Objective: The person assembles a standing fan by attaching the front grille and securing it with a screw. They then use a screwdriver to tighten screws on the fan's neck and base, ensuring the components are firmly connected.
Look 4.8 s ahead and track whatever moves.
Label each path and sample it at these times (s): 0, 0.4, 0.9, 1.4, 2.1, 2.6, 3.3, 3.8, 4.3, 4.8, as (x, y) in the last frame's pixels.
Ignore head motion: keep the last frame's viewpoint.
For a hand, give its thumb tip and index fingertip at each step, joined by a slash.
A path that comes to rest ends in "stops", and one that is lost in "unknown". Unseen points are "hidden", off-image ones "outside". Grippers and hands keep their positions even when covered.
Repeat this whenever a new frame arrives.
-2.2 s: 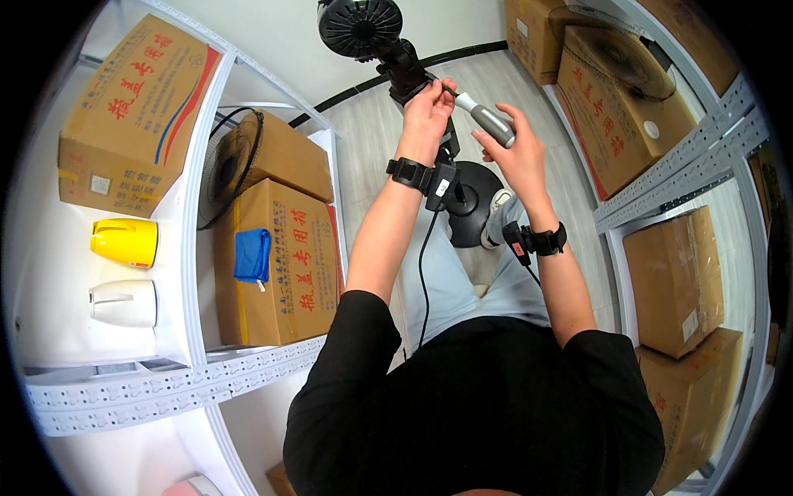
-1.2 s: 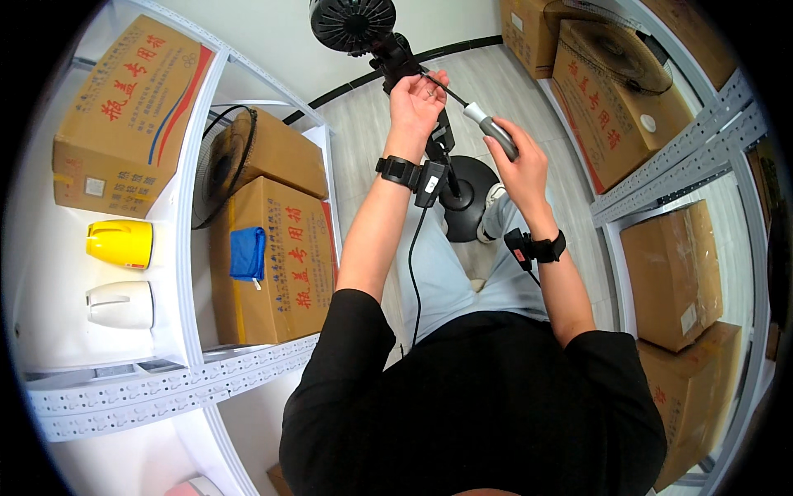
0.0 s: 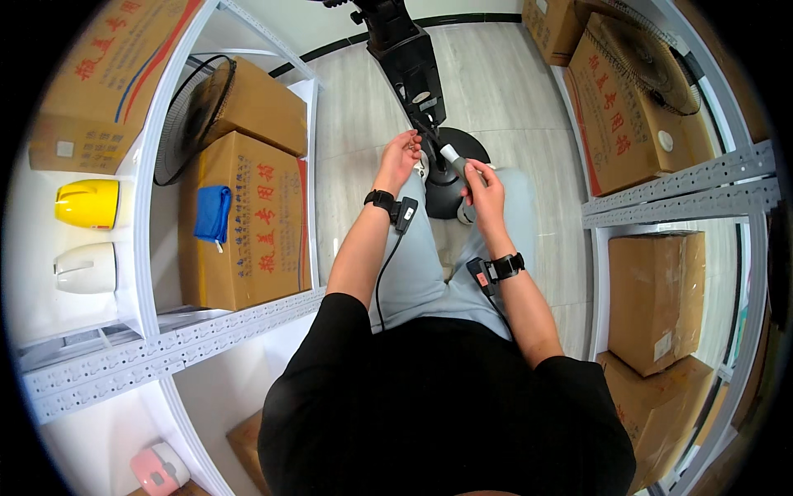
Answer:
left hand: (409, 134)/(416, 131) (416, 126)/(426, 123) (422, 120)/(431, 117) (430, 122)/(441, 124) (432, 125)/(431, 128) (430, 125)/(432, 127) (429, 125)/(433, 124) stops
right hand: (469, 166)/(466, 162) (464, 165)/(462, 161) (467, 169)/(468, 164) (453, 169)/(462, 155) (446, 172)/(455, 159) (447, 172)/(456, 155) (456, 164)/(450, 164) (458, 164)/(452, 162) (467, 161)/(453, 164) (459, 167)/(452, 163)

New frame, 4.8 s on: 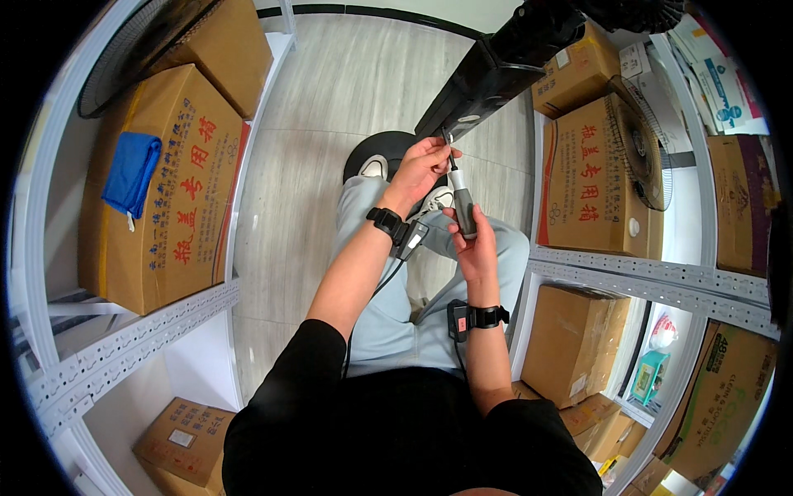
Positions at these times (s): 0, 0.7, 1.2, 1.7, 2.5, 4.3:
gray and white screwdriver: (458, 184) (458, 185) (461, 185) (463, 185) (459, 185) (495, 176)
right hand: (472, 209)/(460, 199) (465, 207)/(465, 195) (463, 211)/(469, 195) (466, 210)/(472, 193) (464, 209)/(463, 195) (503, 195)/(498, 185)

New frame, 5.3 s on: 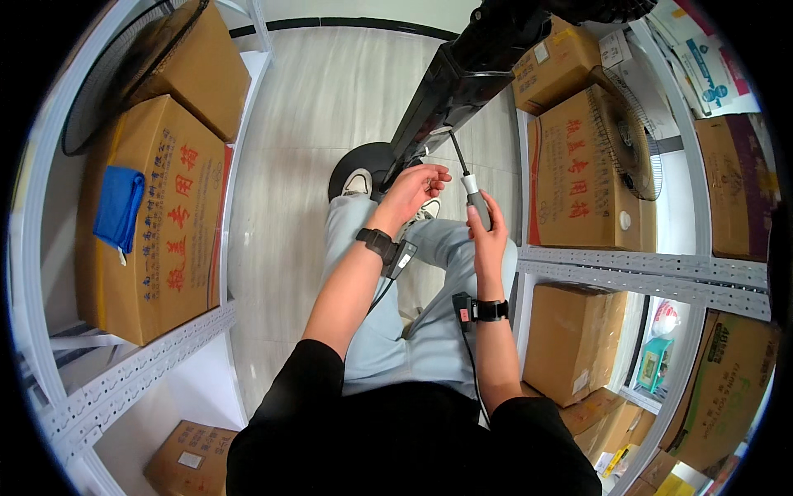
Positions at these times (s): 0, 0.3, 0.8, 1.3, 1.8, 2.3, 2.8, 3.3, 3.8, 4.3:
left hand: (434, 173)/(444, 171) (439, 173)/(449, 173) (458, 170)/(470, 171) (461, 175)/(469, 172) (458, 174)/(466, 172) (458, 170)/(469, 170) (465, 181)/(469, 182) stops
right hand: (471, 209)/(479, 194) (470, 208)/(485, 190) (486, 198)/(478, 193) (485, 201)/(484, 193) (493, 206)/(487, 199) (491, 209)/(475, 206) (490, 210)/(482, 207) (496, 210)/(488, 203) (495, 208)/(486, 203) (489, 209)/(484, 203)

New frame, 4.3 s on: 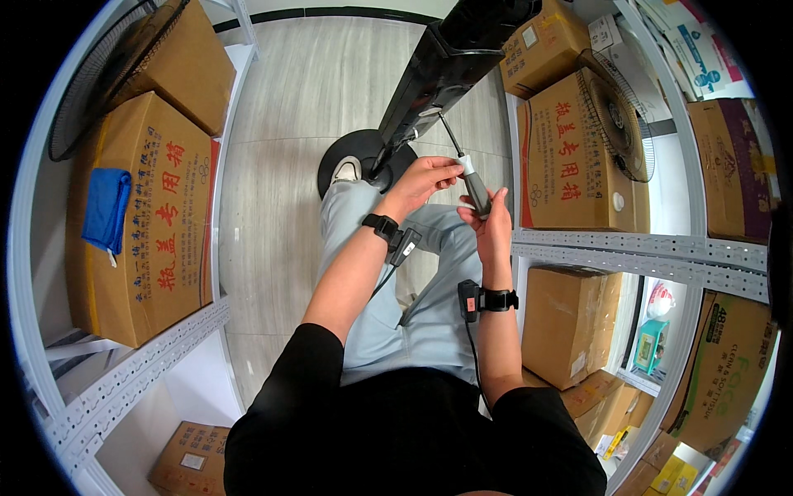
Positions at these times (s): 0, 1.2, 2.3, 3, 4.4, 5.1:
gray and white screwdriver: (467, 166) (466, 167) (465, 198) (481, 173) (459, 157) (453, 156)
left hand: (458, 168)/(465, 169) (457, 167)/(463, 168) (428, 138)/(441, 141) (396, 141)/(406, 141) (443, 109)/(440, 118) (446, 108)/(437, 118)
right hand: (485, 192)/(478, 187) (481, 191)/(474, 187) (470, 220)/(480, 209) (487, 204)/(498, 191) (467, 195)/(490, 179) (483, 179)/(463, 174)

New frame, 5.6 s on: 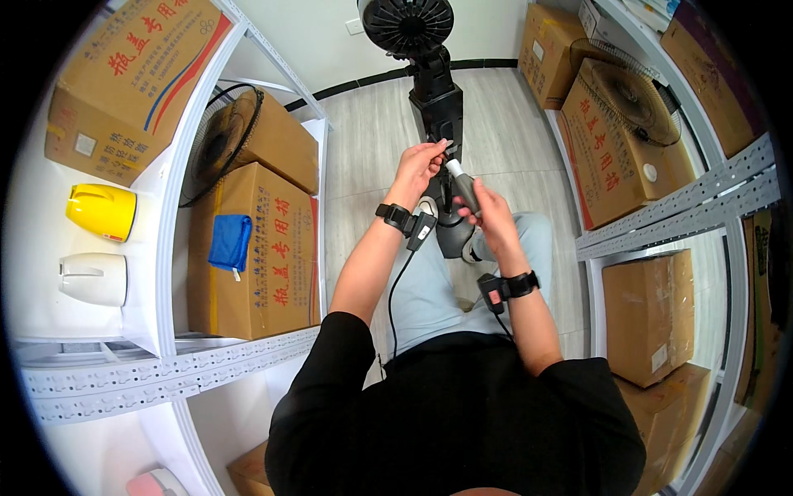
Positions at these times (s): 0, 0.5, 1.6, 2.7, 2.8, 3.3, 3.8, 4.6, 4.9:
gray and white screwdriver: (457, 171) (461, 171) (460, 170) (460, 172) (462, 171) (462, 171) (463, 172) (475, 187) (496, 176)
right hand: (471, 183)/(465, 186) (470, 191)/(473, 184) (471, 190)/(479, 178) (478, 189)/(473, 182) (482, 188)/(475, 183) (475, 190)/(474, 180) (472, 192)/(472, 181) (481, 207)/(486, 191) (499, 195)/(504, 182)

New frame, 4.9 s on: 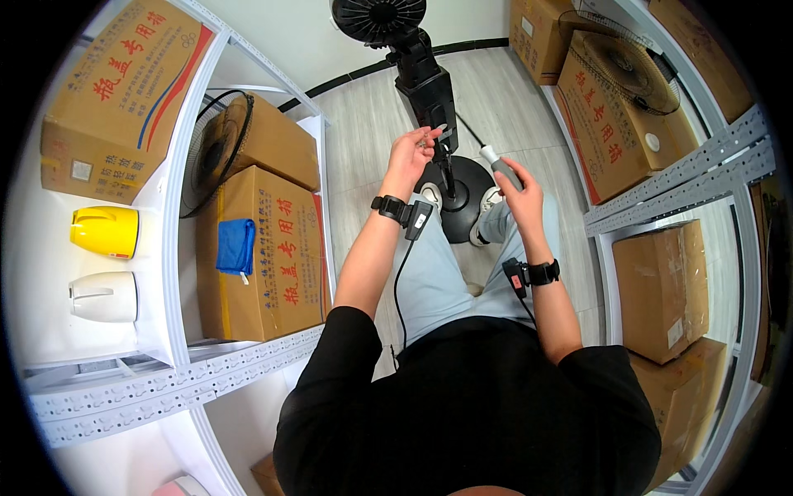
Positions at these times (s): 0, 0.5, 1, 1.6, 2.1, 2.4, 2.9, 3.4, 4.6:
gray and white screwdriver: (491, 156) (489, 142) (483, 135) stops
left hand: (423, 131)/(429, 129) (450, 123)/(454, 123) (453, 113)/(462, 113) (453, 109)/(461, 110) (452, 107)/(456, 113) (460, 108)/(459, 115) stops
right hand: (495, 175)/(500, 162) (496, 158)/(500, 146) (490, 152)/(495, 137) (491, 150)/(495, 133) (485, 151)/(491, 132) (495, 146)/(497, 142) (489, 152)/(496, 148) (493, 151)/(495, 149) (491, 158)/(499, 142)

